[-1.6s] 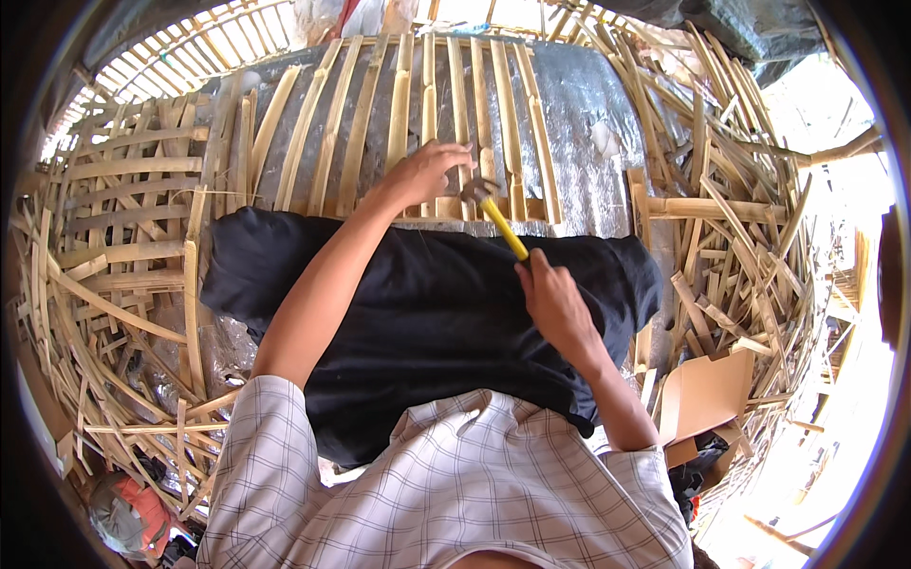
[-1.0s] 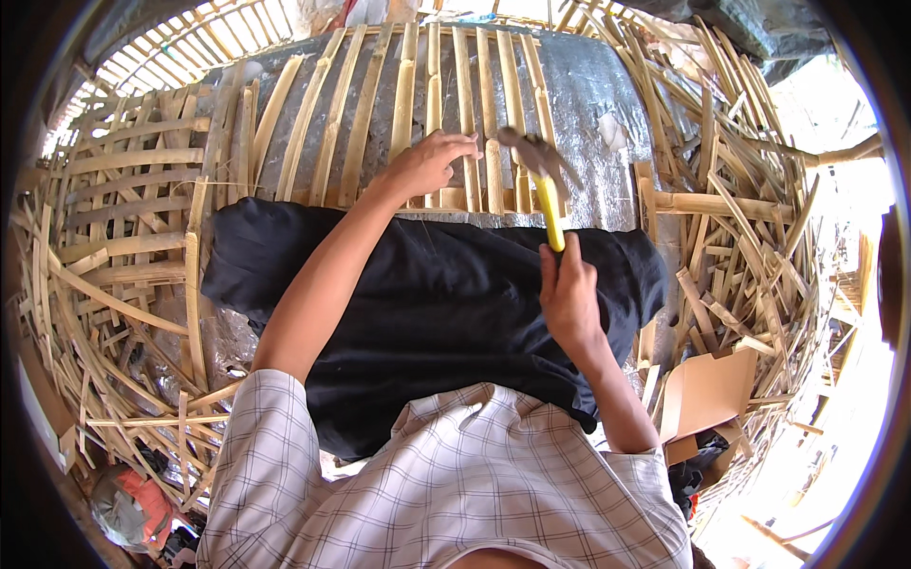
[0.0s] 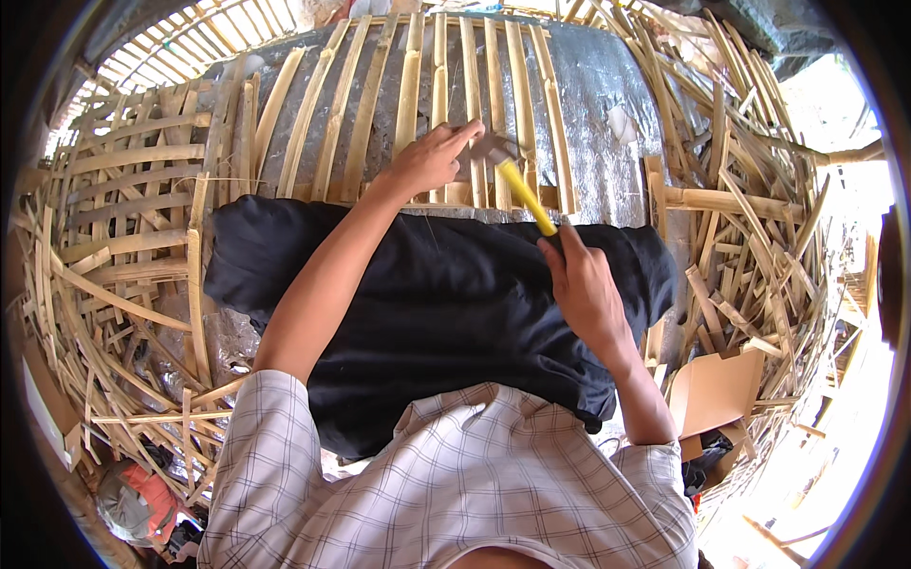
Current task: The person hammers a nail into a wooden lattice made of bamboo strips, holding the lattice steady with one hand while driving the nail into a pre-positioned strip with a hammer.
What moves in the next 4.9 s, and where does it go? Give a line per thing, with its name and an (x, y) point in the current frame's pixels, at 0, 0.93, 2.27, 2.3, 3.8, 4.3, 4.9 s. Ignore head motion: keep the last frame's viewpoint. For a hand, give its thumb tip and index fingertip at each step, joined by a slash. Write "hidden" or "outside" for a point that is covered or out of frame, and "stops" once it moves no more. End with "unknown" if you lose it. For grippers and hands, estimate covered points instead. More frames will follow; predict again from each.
yellow-handled claw hammer: (525, 196) (529, 217) (534, 170) (543, 155) (570, 127) (572, 115) (570, 120)
left hand: (450, 165)/(479, 131) (454, 162)/(481, 135) (443, 163)/(473, 133) (442, 162)/(472, 132) (404, 135)/(388, 105) (400, 128)/(391, 95) (406, 124)/(404, 95)
right hand: (543, 250)/(561, 246) (542, 254)/(558, 254) (544, 213)/(555, 226) (548, 195)/(556, 209) (549, 141)/(561, 163) (549, 136)/(562, 150) (545, 134)/(553, 146)

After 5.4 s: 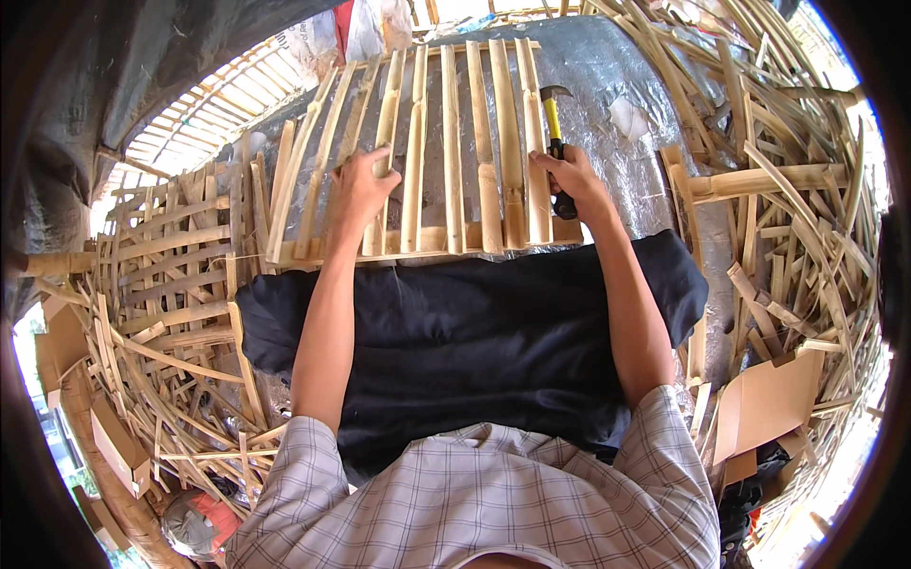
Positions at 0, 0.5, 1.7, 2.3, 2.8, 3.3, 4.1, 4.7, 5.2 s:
yellow-handled claw hammer: (555, 135) (540, 138) (541, 123) (548, 112) (548, 112) (548, 121) (543, 129) stops
bamboo strip lattice: (414, 147) (398, 149) (397, 141) (397, 134) (397, 134) (396, 140) stops
left hand: (394, 175)/(386, 150) (375, 172)/(373, 144) (375, 162)/(371, 146) (371, 168)/(367, 148) (372, 165)/(365, 148) (371, 168)/(364, 153) (458, 196)/(466, 168) stops
right hand: (531, 152)/(541, 162) (512, 164)/(532, 173) (507, 168)/(532, 157) (512, 168)/(536, 154) (517, 153)/(536, 142) (518, 158)/(536, 150) (520, 162)/(538, 170) stops

